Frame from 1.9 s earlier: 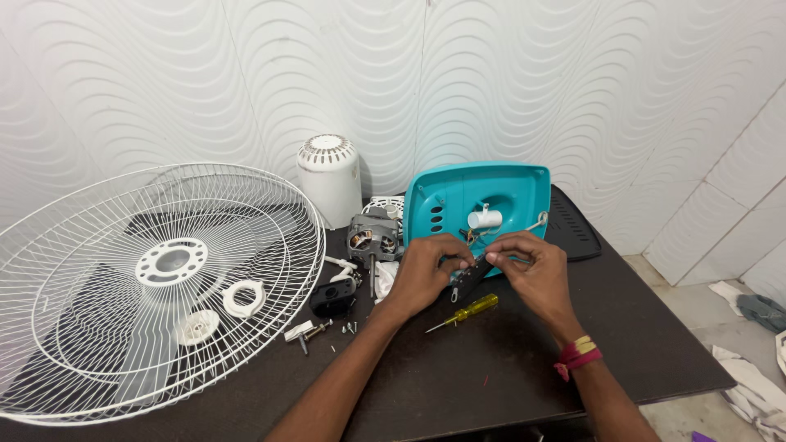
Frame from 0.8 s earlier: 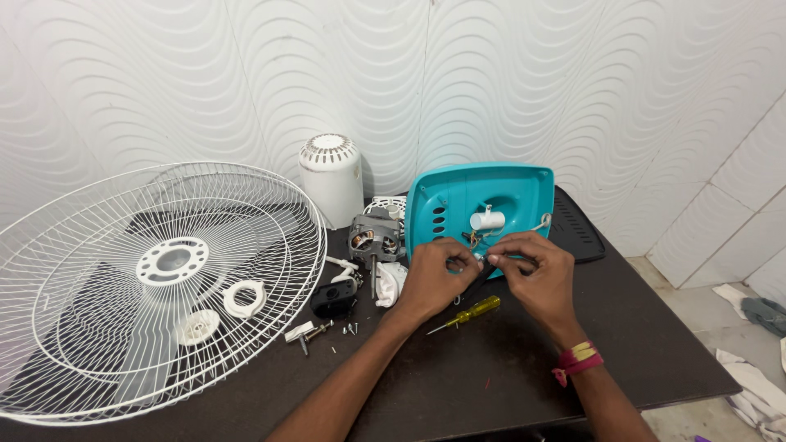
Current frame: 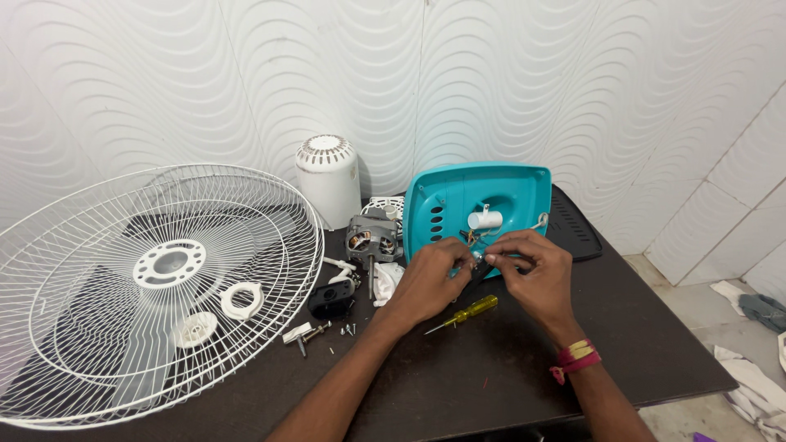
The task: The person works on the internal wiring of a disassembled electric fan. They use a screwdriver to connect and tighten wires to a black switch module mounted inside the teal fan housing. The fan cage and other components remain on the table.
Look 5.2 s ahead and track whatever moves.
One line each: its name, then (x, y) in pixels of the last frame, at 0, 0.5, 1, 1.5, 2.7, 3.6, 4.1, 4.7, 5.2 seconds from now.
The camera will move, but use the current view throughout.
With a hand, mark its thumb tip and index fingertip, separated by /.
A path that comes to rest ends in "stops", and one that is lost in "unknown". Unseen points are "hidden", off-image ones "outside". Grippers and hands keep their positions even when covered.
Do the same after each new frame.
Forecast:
black switch module with white buttons: (474, 276) (475, 272) (474, 273) (473, 274) (485, 291) (477, 267) (514, 236) (510, 242) (550, 227)
left hand: (470, 269)/(470, 264) (457, 271)/(463, 264) (466, 265)/(464, 264) (455, 269)/(461, 266) (456, 277)/(445, 267) (449, 236)/(453, 232) (434, 264)/(431, 245) (450, 295)/(458, 261) (437, 270)/(436, 274)
right hand: (491, 254)/(488, 245) (490, 255)/(488, 246) (489, 253)/(490, 243) (488, 254)/(487, 245) (496, 256)/(493, 246) (490, 271)/(485, 254) (528, 233)/(522, 226) (519, 237)/(517, 228) (553, 223)/(561, 217)

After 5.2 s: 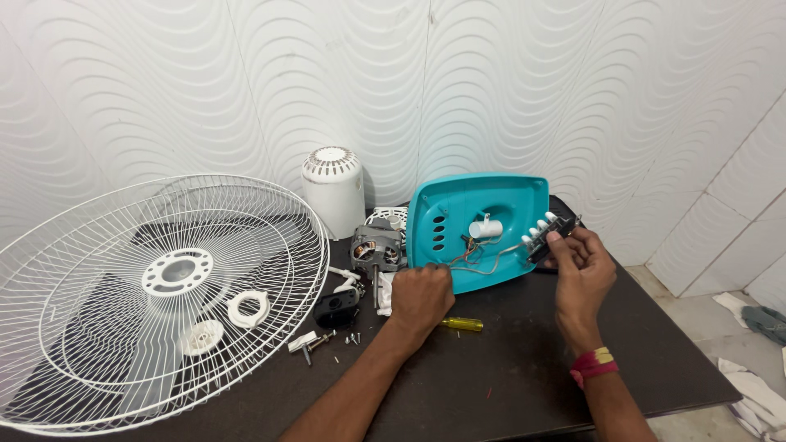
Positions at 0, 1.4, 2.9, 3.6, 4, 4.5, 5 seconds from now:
black switch module with white buttons: (549, 238) (523, 240) (444, 242) stops
left hand: (438, 281)/(437, 285) (433, 223)/(404, 202) (427, 229)/(429, 224) (449, 257)/(429, 226) (449, 257)/(427, 223) (445, 248)/(425, 229) (445, 244)/(429, 231)
right hand: (553, 234)/(560, 228) (532, 240)/(530, 228) (439, 243)/(455, 234) (438, 244)/(454, 233) (477, 223)/(480, 218) (455, 246)/(459, 231) (455, 241)/(456, 234)

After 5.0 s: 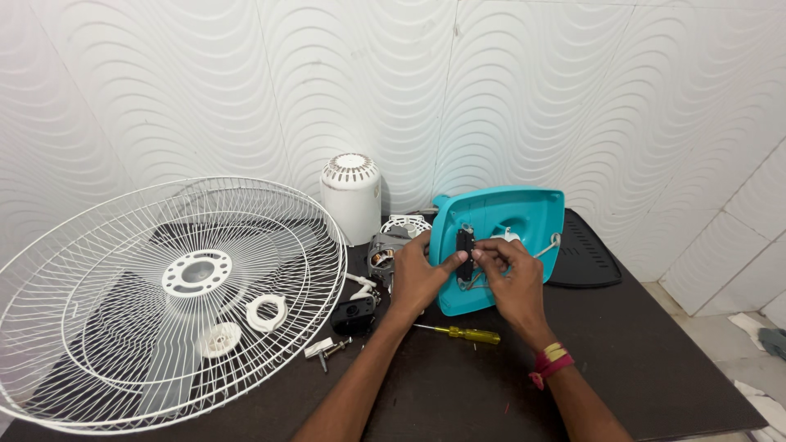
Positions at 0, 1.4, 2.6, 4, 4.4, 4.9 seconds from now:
left hand: (466, 255)/(450, 242) (464, 267)/(429, 214) (416, 217)/(410, 206) (398, 208)/(399, 207) (461, 245)/(425, 202) (471, 257)/(435, 218)
right hand: (475, 252)/(476, 245) (396, 371)/(395, 353) (384, 351)/(360, 338) (396, 324)/(396, 317) (482, 249)/(484, 244) (482, 249)/(483, 242)

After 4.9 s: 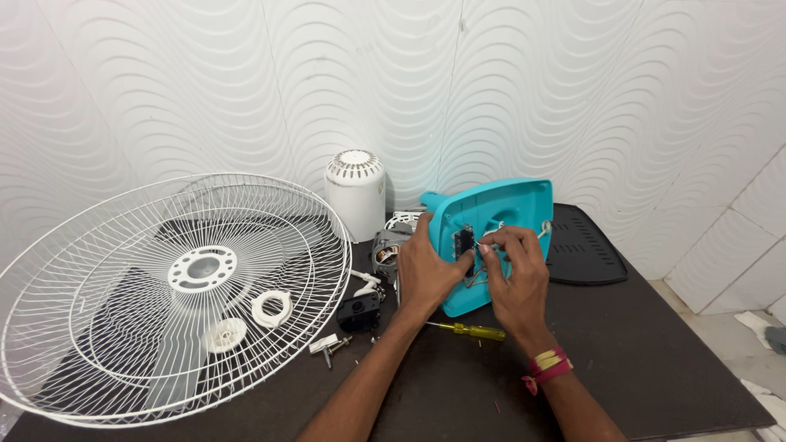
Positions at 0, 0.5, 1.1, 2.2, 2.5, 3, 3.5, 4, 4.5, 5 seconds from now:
teal fan base housing: (493, 242) (503, 250) (507, 254) (509, 254) (508, 255) (507, 257) (507, 256) (494, 248) stops
black switch module with white buttons: (464, 250) (467, 258) (472, 263) (474, 265) (471, 266) (471, 268) (472, 264) (459, 256) (461, 261) (462, 264)
yellow-handled screwdriver: (467, 329) (467, 329) (467, 329) (467, 329) (467, 329) (467, 329) (467, 329) (458, 337) (511, 265) (502, 256)
left hand: (473, 254)/(437, 215) (474, 260)/(455, 225) (480, 264)/(457, 232) (484, 262)/(461, 235) (484, 257)/(460, 235) (484, 262)/(460, 238) (482, 267)/(448, 224) (468, 255)/(441, 224) (466, 236)/(442, 222) (470, 237)/(446, 228)
right hand: (484, 246)/(485, 240) (489, 240)/(492, 234) (486, 243)/(488, 239) (483, 243)/(485, 240) (477, 242)/(483, 237) (476, 239)/(486, 244) (525, 240)/(521, 257) (452, 355)/(452, 337) (516, 279)/(509, 259) (509, 273)/(516, 260)

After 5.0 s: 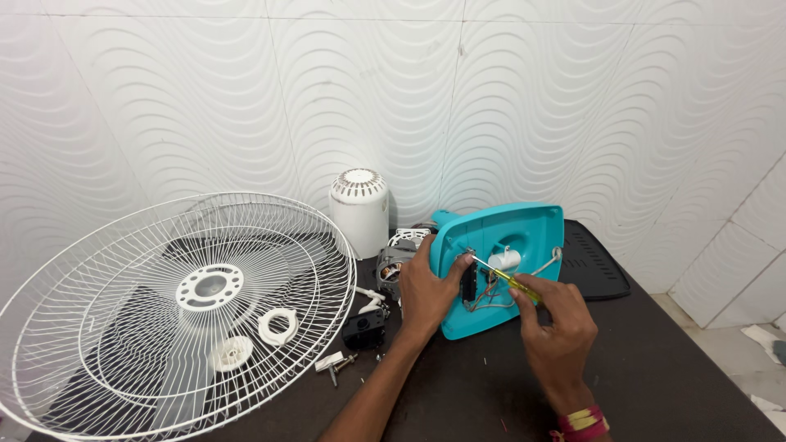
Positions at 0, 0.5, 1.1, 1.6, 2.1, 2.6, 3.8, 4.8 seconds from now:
yellow-handled screwdriver: (507, 279) (506, 277) (499, 276) (510, 276) (507, 278) (508, 274) (505, 273) (495, 267)
right hand: (515, 289)/(520, 276) (512, 289)/(518, 271) (510, 292)/(518, 281) (507, 283)/(524, 273) (502, 290)/(525, 279) (502, 285)/(521, 274) (501, 274)/(515, 266) (500, 271)/(512, 274)

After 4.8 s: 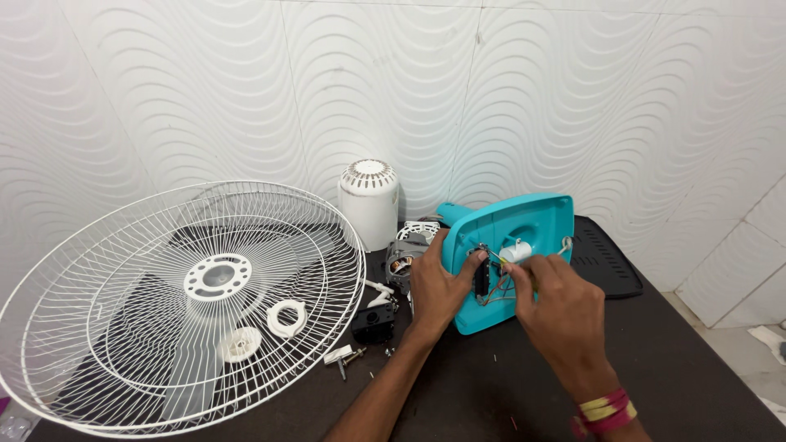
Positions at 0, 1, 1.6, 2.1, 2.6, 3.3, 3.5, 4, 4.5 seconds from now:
yellow-handled screwdriver: (506, 263) (513, 263) (508, 259) (508, 263) (536, 284) (503, 325) (495, 335) (478, 359) (492, 358)
left hand: (486, 252)/(464, 236) (486, 260)/(461, 239) (485, 258)/(458, 239) (485, 262)/(458, 239) (486, 269)/(458, 244) (480, 278)/(453, 231) (468, 261)/(443, 223) (403, 275)/(398, 258) (413, 271)/(407, 264)
right hand: (511, 266)/(522, 270) (511, 267)/(522, 259) (502, 260)/(516, 257) (502, 254)/(509, 274) (508, 285)/(531, 301) (488, 334)/(492, 318) (480, 348)/(483, 326) (461, 370)/(464, 349) (393, 360)/(396, 350)

